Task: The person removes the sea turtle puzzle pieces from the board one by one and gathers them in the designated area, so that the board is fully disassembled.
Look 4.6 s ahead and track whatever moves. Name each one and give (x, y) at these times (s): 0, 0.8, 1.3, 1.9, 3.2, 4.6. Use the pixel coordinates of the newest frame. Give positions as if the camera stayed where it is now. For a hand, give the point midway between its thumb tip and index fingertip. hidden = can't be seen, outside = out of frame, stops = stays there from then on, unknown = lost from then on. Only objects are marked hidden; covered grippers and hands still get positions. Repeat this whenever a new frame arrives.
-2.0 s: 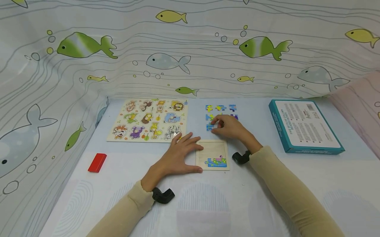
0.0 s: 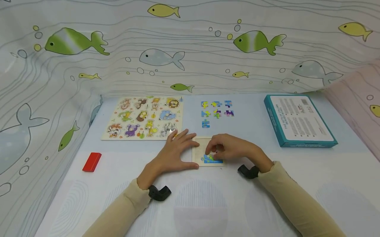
blue and green jigsaw piece: (208, 159) (208, 159) (208, 159) (206, 158) (207, 147) (223, 128)
right hand: (206, 157) (205, 158) (206, 157) (203, 159) (205, 150) (222, 130)

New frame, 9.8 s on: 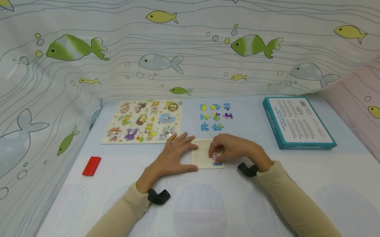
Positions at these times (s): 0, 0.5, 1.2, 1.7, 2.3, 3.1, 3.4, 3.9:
pink and blue corner jigsaw piece: (217, 160) (216, 160) (217, 160) (216, 157) (227, 135) (230, 126) stops
right hand: (210, 162) (212, 163) (212, 161) (211, 156) (222, 136) (228, 126) (225, 124) (228, 128)

